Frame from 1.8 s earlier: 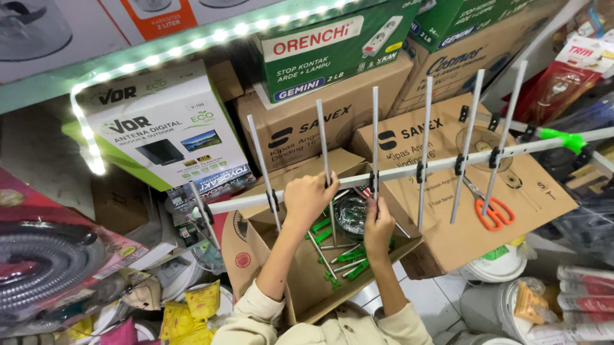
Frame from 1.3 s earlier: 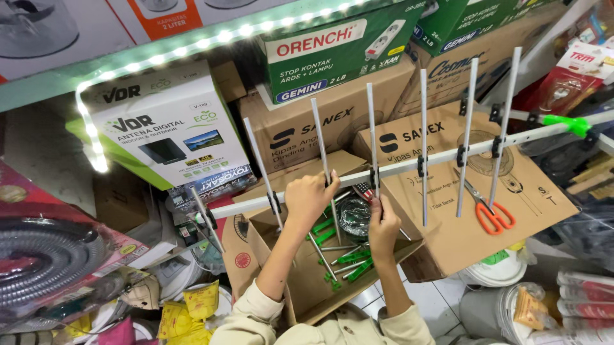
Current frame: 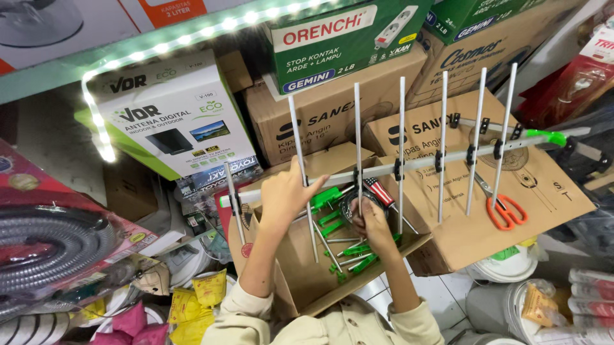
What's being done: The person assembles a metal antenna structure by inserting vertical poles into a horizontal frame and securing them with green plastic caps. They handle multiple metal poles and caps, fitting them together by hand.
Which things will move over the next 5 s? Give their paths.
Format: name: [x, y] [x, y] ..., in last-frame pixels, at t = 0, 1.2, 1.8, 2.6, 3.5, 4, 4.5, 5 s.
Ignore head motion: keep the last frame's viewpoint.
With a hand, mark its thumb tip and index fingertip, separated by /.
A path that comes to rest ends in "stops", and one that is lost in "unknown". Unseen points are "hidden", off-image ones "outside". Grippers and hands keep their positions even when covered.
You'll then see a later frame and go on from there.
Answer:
metal antenna frame with cross rods: [399, 169] [411, 174] [404, 174] [391, 174] [411, 177] [419, 168] [443, 163] [449, 163]
left hand: [326, 177]/[297, 162] [320, 169]/[311, 161] [314, 171]/[305, 167] [294, 170]/[286, 172] [328, 188]/[315, 183] [270, 181]/[249, 165] [296, 187]/[293, 179] [305, 179]/[303, 169]
right hand: [365, 200]/[353, 211] [367, 209]/[360, 206] [370, 216]/[366, 207] [394, 209]/[384, 207] [416, 206]/[408, 207] [424, 201]/[414, 202] [440, 191]/[430, 193] [429, 214]/[444, 201]

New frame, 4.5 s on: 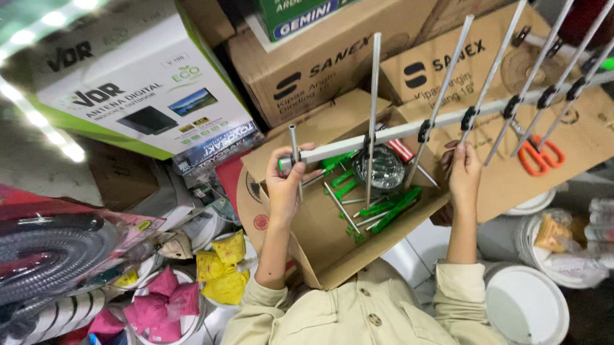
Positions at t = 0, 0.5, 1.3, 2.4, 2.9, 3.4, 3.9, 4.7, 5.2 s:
metal antenna frame with cross rods: [469, 116] [479, 117] [464, 121] [434, 138] [444, 150] [479, 142] [484, 145] [485, 145] [468, 133]
small green plastic cap: hidden hidden hidden hidden [395, 210] [354, 179] [344, 185] [336, 165] [332, 155]
left hand: [299, 161]/[295, 152] [310, 153]/[306, 142] [312, 176]/[310, 161] [325, 190]/[319, 175] [338, 201]/[332, 186] [345, 215]/[338, 200] [345, 215]/[338, 201] [347, 219]/[339, 206] [326, 193]/[322, 178]
right hand: [460, 146]/[447, 148] [449, 173]/[466, 157] [341, 224]/[325, 213] [348, 232]/[345, 223] [394, 215]/[402, 206] [358, 182]/[367, 174] [351, 189]/[354, 181] [339, 198]/[356, 183] [362, 244]/[355, 237]

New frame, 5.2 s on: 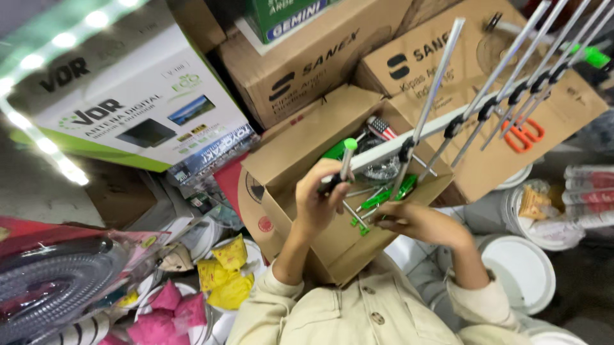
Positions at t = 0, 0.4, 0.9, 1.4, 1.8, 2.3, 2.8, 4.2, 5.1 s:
metal antenna frame with cross rods: [487, 105] [470, 99] [473, 97] [480, 100] [480, 99] [471, 115] [478, 130] [490, 130] [482, 131]
small green plastic cap: [350, 144] [319, 138] [320, 139] [316, 137] [312, 137] [286, 152] [286, 181] stops
small green plastic cap: hidden hidden hidden hidden hidden hidden [445, 167] [419, 135] [431, 127]
left hand: [347, 182]/[343, 167] [323, 176]/[321, 160] [322, 176]/[322, 160] [321, 177]/[320, 161] [320, 176]/[318, 160] [289, 179]/[289, 166] [289, 181]/[289, 173] [290, 189]/[288, 180] [290, 188]/[287, 179]
right hand: [383, 228]/[374, 221] [355, 219]/[350, 218] [352, 222]/[353, 223] [358, 235]/[353, 231] [358, 236]/[352, 231] [352, 247]/[352, 243] [444, 173]/[457, 158] [410, 145]/[431, 131] [417, 146]/[428, 110]

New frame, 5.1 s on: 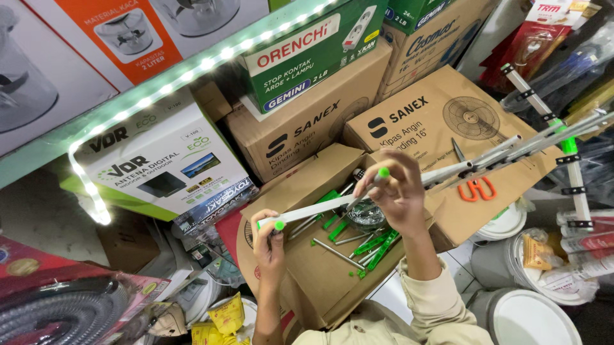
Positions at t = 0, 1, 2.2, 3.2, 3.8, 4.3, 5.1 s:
metal antenna frame with cross rods: [429, 175] [430, 170] [429, 179] [473, 163] [444, 185] [440, 179] [443, 179]
small green plastic cap: [279, 225] [282, 215] [275, 239] [261, 223] [272, 244] [270, 237] [273, 238]
small green plastic cap: [384, 172] [379, 145] [382, 215] [330, 164] [360, 208] [352, 190] [357, 194]
left hand: [281, 230]/[278, 222] [286, 230]/[283, 220] [277, 233]/[280, 228] [273, 236]/[271, 223] [279, 248]/[277, 231] stops
right hand: [374, 187]/[380, 160] [373, 185]/[367, 167] [365, 275]/[361, 272] [357, 274]/[354, 269] [430, 237]/[427, 227] [459, 188]/[475, 180] [456, 184]/[469, 177]

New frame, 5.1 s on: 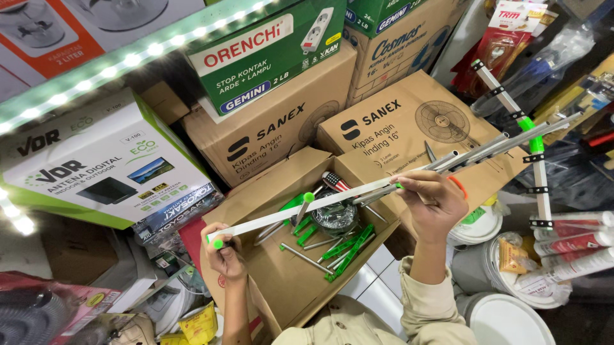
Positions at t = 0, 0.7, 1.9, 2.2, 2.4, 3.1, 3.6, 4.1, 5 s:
metal antenna frame with cross rods: [390, 181] [388, 183] [401, 175] [404, 175] [402, 179] [395, 177] [396, 173] [405, 171] [379, 172]
small green plastic cap: [308, 197] [307, 196] [305, 194] [309, 194] [316, 207] [307, 189] [299, 181] [304, 190] [306, 188]
small green plastic cap: [398, 186] [398, 185] [386, 186] [398, 180] [404, 193] [394, 171] [386, 165] [389, 176] [399, 163]
right hand: [395, 186]/[407, 179] [391, 192]/[406, 180] [384, 193]/[395, 184] [391, 190]/[359, 172] [404, 200]/[343, 187] [383, 188]/[342, 191] [379, 183]/[406, 155] [377, 186]/[388, 165] [347, 268]/[333, 272]

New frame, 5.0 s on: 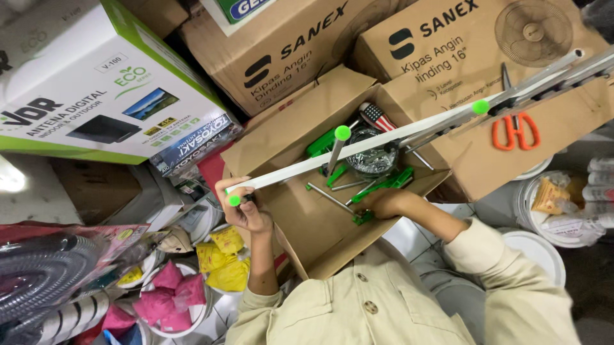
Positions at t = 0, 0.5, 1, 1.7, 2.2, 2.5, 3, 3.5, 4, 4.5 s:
metal antenna frame with cross rods: [446, 117] [443, 116] [443, 112] [444, 118] [455, 119] [461, 114] [417, 139] [374, 159] [381, 158] [387, 172]
small green plastic cap: [234, 200] [237, 202] [239, 199] [239, 193] [232, 183] [229, 174] [138, 198] [154, 250] [170, 264] [161, 256]
small green plastic cap: [342, 132] [350, 139] [352, 132] [342, 125] [329, 112] [322, 89] [218, 123] [198, 177] [208, 199] [213, 222]
small green plastic cap: [481, 106] [486, 112] [488, 102] [467, 100] [451, 97] [444, 67] [354, 107] [298, 145] [300, 165] [317, 207]
left hand: [245, 207]/[250, 189] [247, 205]/[251, 190] [248, 202]/[253, 186] [248, 201]/[250, 184] [240, 196]/[245, 179] [240, 193]/[245, 178] [156, 213]/[174, 198] [298, 247]/[252, 251] [393, 149]/[404, 133] [398, 175]/[412, 170]
right hand: [372, 213]/[356, 216] [370, 222]/[364, 222] [368, 223]/[350, 223] [360, 228]/[357, 225] [449, 151]/[451, 148] [481, 92]/[485, 94] [438, 116]/[444, 119] [387, 137]/[394, 142] [385, 150]/[392, 153] [466, 193]/[489, 192]

